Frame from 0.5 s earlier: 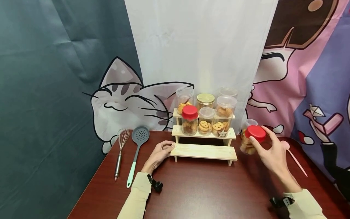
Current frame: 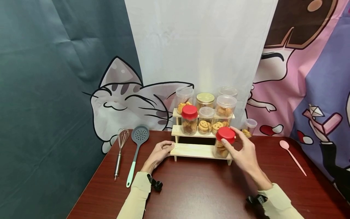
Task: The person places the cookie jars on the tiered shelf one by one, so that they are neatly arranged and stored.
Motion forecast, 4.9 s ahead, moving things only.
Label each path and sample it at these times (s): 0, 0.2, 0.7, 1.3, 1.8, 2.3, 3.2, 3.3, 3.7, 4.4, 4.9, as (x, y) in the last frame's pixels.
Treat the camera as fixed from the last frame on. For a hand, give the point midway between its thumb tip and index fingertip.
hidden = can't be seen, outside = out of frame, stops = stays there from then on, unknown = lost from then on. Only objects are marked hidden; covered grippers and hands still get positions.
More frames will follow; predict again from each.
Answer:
cookie jar with red lid: (224, 142) (214, 142) (200, 141) stops
small clear cookie jar with translucent lid: (249, 129) (249, 129) (249, 129) (249, 129) (249, 129) (249, 129) (248, 130) (248, 130) (248, 133) (246, 140) (230, 141)
right hand: (227, 134) (217, 134) (202, 133) (201, 135) (213, 138) (245, 129) (253, 123) (253, 123) (253, 127) (252, 134) (235, 135)

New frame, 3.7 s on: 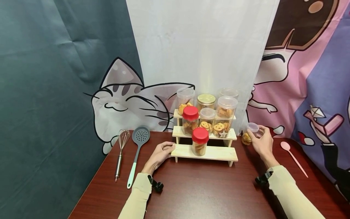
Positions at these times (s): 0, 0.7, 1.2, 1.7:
small clear cookie jar with translucent lid: (249, 134) (247, 141) (232, 142) (217, 145)
right hand: (254, 128) (254, 135) (236, 136) (221, 140)

